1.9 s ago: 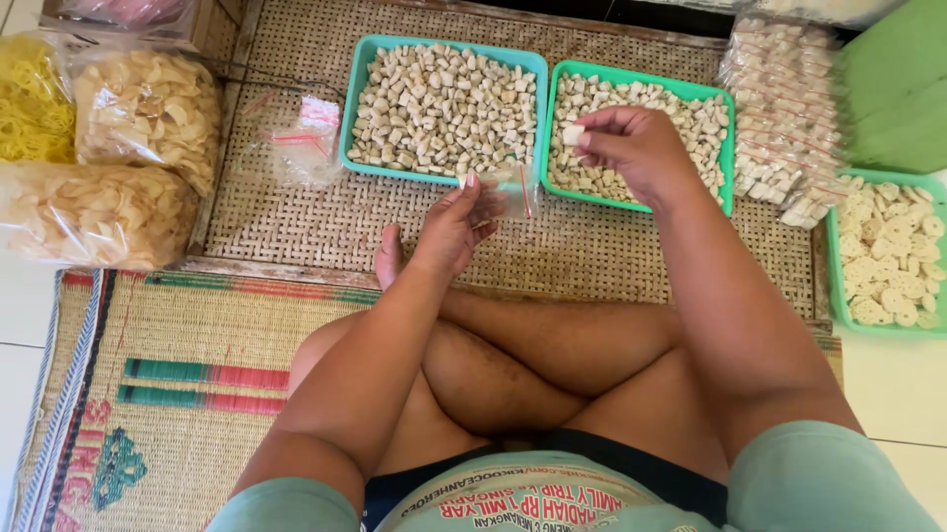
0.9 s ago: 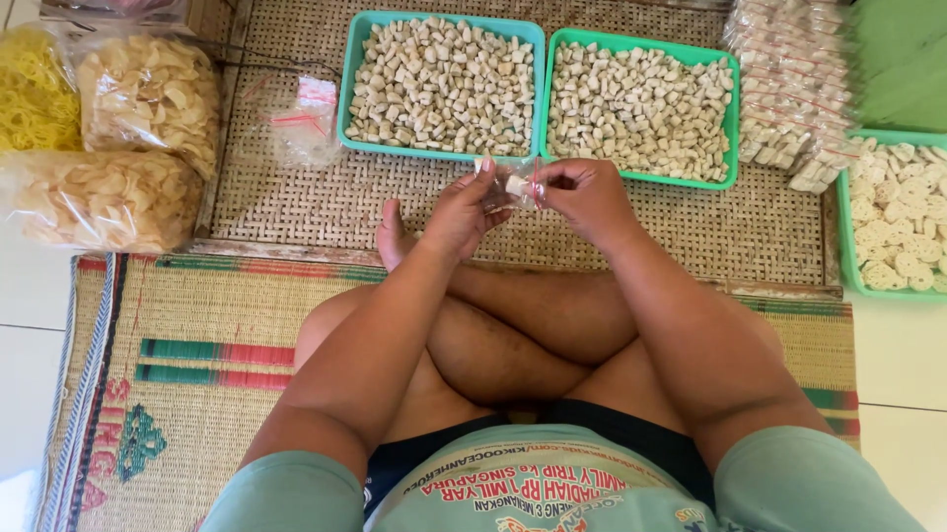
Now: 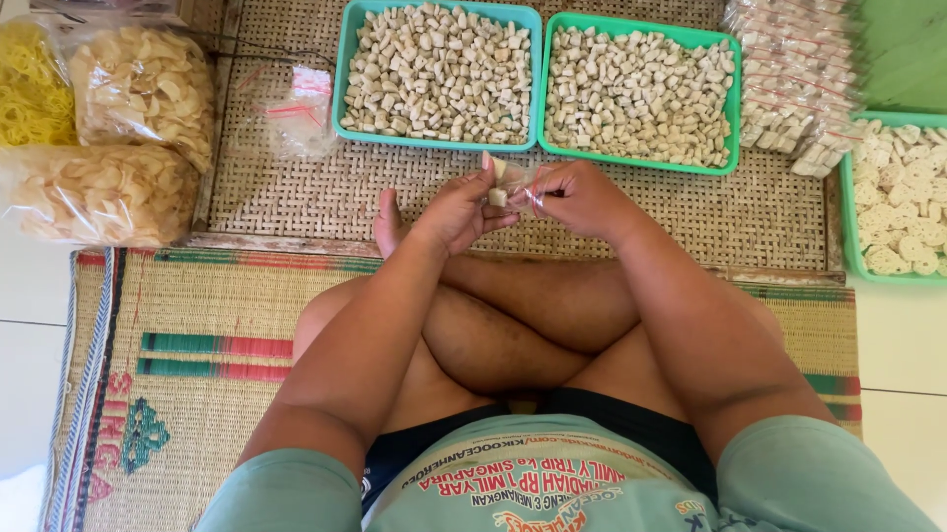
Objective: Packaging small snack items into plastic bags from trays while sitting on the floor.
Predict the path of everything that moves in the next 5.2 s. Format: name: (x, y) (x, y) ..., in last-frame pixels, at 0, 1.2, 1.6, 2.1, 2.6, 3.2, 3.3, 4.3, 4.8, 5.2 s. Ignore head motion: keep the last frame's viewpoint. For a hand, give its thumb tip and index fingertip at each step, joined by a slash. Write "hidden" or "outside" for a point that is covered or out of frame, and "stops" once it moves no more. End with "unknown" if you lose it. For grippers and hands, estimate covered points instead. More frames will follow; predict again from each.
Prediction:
small clear zip bag with red seal: (512, 185) (514, 186) (514, 186) (512, 188) (512, 195) (504, 176) (503, 177) (509, 175) (496, 162) (496, 167)
small white snack piece: hidden hidden hidden hidden hidden hidden hidden hidden (543, 149) (516, 167)
left hand: (495, 158)/(515, 176) (500, 170)/(515, 178) (500, 169)/(515, 177) (501, 171)/(514, 180) (500, 178)/(511, 188) (477, 160)/(492, 168) (478, 158)/(494, 163) (479, 157)/(497, 162) (464, 148)/(480, 153) (469, 151)/(487, 155)
right hand: (529, 201)/(525, 216) (537, 211)/(524, 216) (532, 206)/(516, 209) (526, 206)/(516, 210) (528, 214)/(512, 213) (595, 130)/(591, 124) (598, 143)/(595, 127) (583, 147)/(580, 143) (548, 150)/(539, 140) (523, 172)/(524, 156)

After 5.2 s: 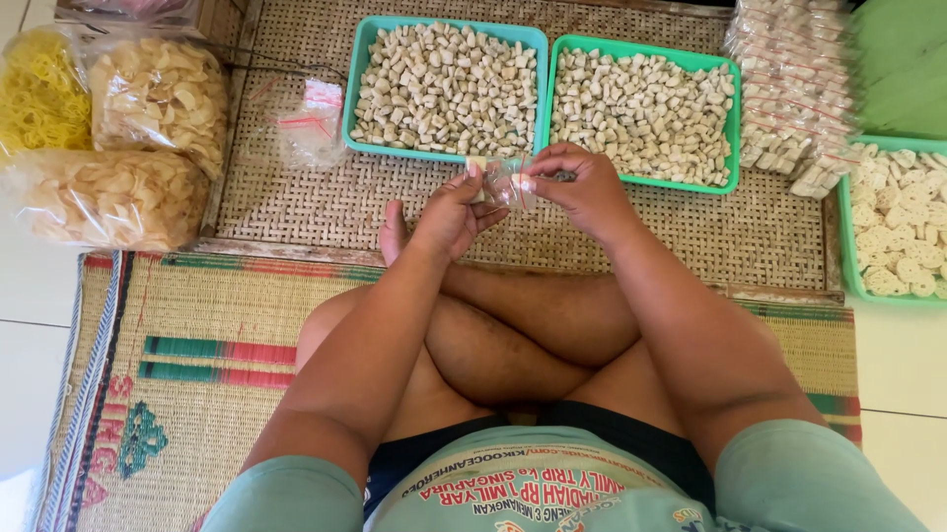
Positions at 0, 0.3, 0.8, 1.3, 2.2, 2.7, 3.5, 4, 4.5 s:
small white snack piece: (521, 182) (503, 186) (498, 192) (493, 198) (491, 197) hidden hidden hidden hidden
left hand: (475, 165)/(493, 169) (486, 166)/(502, 173) (503, 178)/(514, 188) (500, 174)/(511, 175) (487, 166)/(510, 170) (497, 177)/(503, 180) (476, 174)/(481, 175) (481, 173)/(488, 171) (476, 165)/(484, 163)
right hand: (528, 187)/(530, 171) (512, 197)/(511, 185) (512, 188)/(508, 184) (520, 182)/(517, 181) (509, 186)/(513, 187) (513, 186)/(517, 201) (564, 165)/(561, 148) (643, 156)/(643, 143) (616, 124)/(613, 123)

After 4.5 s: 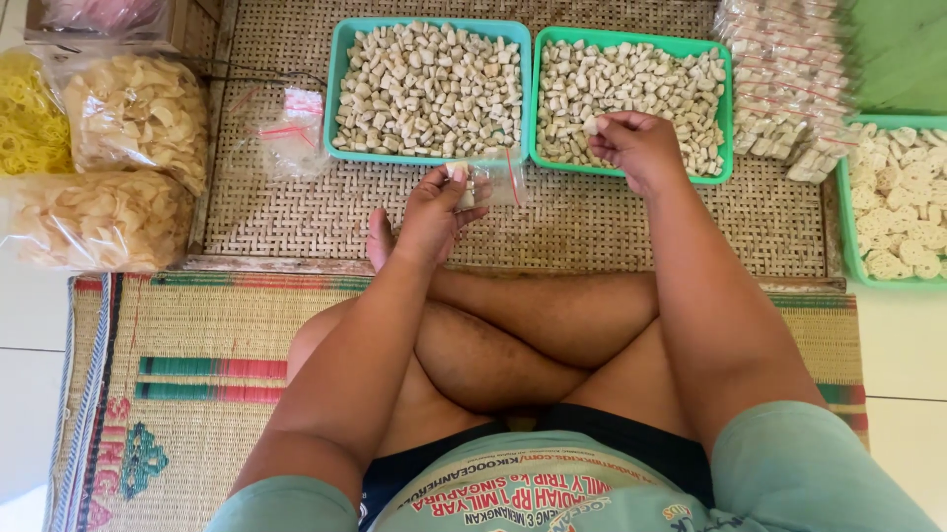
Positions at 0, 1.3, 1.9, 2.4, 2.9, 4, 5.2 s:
small white snack piece: (592, 126) (493, 202) (478, 205) (479, 202) (481, 202) (480, 198) hidden
small white snack piece: hidden hidden hidden hidden hidden (526, 178) (480, 178)
left hand: (459, 172)/(468, 169) (465, 173)/(473, 170) (464, 174)/(473, 172) (462, 176)/(466, 177) (460, 174)/(470, 172) (458, 174)/(466, 169) (488, 186)/(477, 178)
right hand: (602, 123)/(599, 121) (514, 204)/(505, 199) (508, 209)/(512, 224) (630, 133)/(621, 122) (667, 172)/(683, 170) (536, 174)/(540, 168) (500, 196)/(493, 178)

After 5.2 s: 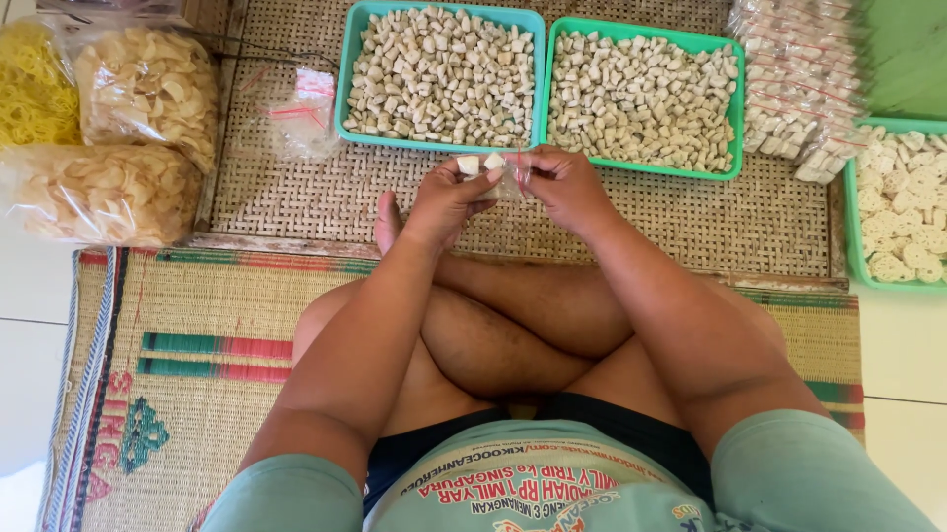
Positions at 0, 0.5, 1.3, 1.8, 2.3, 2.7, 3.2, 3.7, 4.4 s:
small white snack piece: (493, 161) (485, 162) (483, 154) (486, 154) (495, 156) (474, 144) hidden hidden hidden
small white snack piece: hidden hidden hidden hidden hidden (578, 124) (526, 167) (510, 164) (511, 180)
left hand: (500, 170)/(489, 162) (498, 163)/(488, 165) (488, 158)/(485, 158) (491, 156)/(488, 158) (499, 156)/(497, 159) (483, 145)/(479, 146) (492, 154)/(489, 156) (493, 154)/(493, 158) (505, 164)/(502, 167)
right hand: (512, 179)/(506, 160) (517, 189)/(504, 175) (529, 171)/(516, 164) (656, 144)/(653, 138) (627, 138)/(627, 136) (580, 131)/(585, 116) (534, 176)/(536, 159) (518, 172)/(523, 157) (515, 186)/(517, 171)

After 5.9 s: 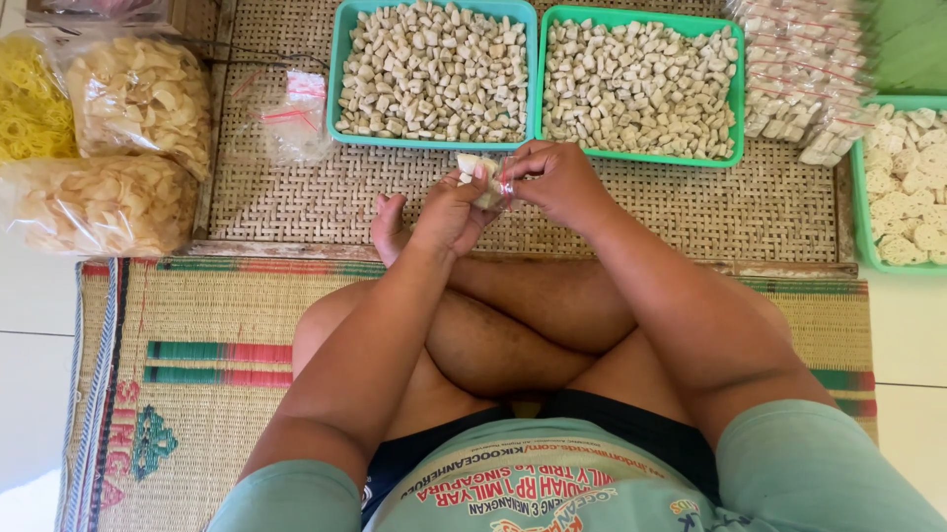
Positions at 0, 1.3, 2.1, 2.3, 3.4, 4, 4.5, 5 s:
small clear zip bag with red seal: (485, 179) (498, 183) (488, 179) (488, 175) (489, 173) (487, 178) (492, 186) (497, 194)
small white snack piece: hidden hidden hidden hidden (600, 107) (526, 165) (514, 190) (514, 212)
left hand: (483, 166)/(487, 162) (500, 176)/(495, 162) (485, 172)/(482, 165) (484, 167)/(482, 160) (483, 160)/(490, 151) (488, 160)/(495, 155) (496, 168)/(502, 165) (500, 172)/(505, 174)
right hand: (504, 191)/(503, 177) (517, 190)/(515, 177) (576, 126)/(568, 110) (652, 129)/(652, 121) (603, 117)/(606, 105) (532, 172)/(532, 154) (524, 195)/(523, 180) (529, 211)/(530, 197)

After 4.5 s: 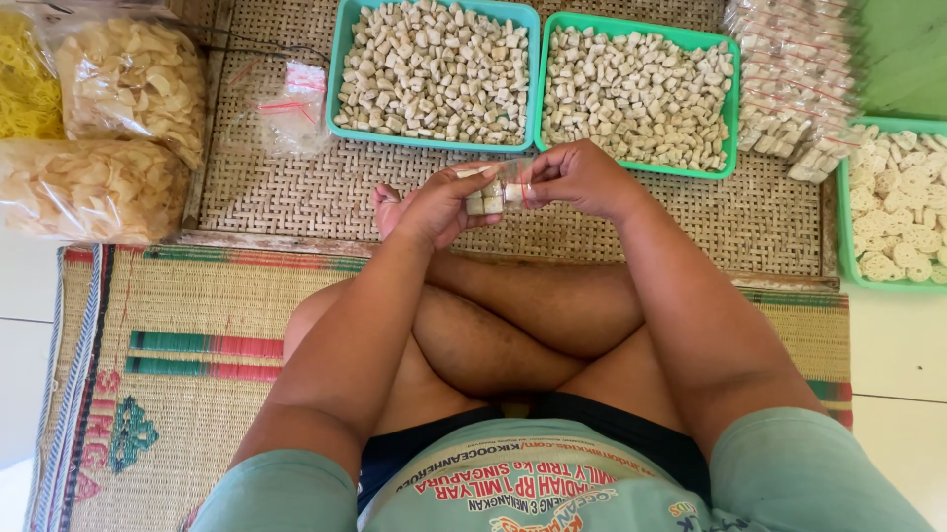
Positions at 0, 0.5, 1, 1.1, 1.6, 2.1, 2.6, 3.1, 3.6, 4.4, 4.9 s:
small clear zip bag with red seal: (493, 188) (498, 195) (491, 182) (490, 181) (499, 184) (502, 183) (512, 189) (494, 178) (488, 178) stops
small white snack piece: (515, 192) (514, 214) (508, 197) (508, 194) (516, 198) (518, 199) (529, 203) (510, 191) (503, 190) stops
small white snack piece: hidden hidden hidden hidden hidden hidden hidden (577, 105) (536, 155) (501, 158) (498, 159)
left hand: (497, 170)/(503, 167) (501, 174)/(505, 176) (486, 162)/(493, 162) (483, 166)/(486, 162) (499, 165)/(502, 165) (501, 163)/(505, 165) (512, 169)/(515, 170) (489, 159)/(491, 160) (482, 158)/(486, 159) (496, 162)/(490, 157) (503, 169)/(489, 154)
right hand: (525, 197)/(523, 183) (529, 214)/(530, 200) (569, 154)/(558, 147) (618, 111)/(607, 101) (600, 138)/(596, 127) (606, 134)/(605, 124) (598, 140)/(599, 132) (579, 111)/(581, 102) (541, 158)/(541, 144) (514, 159)/(516, 155) (506, 169)/(510, 156)

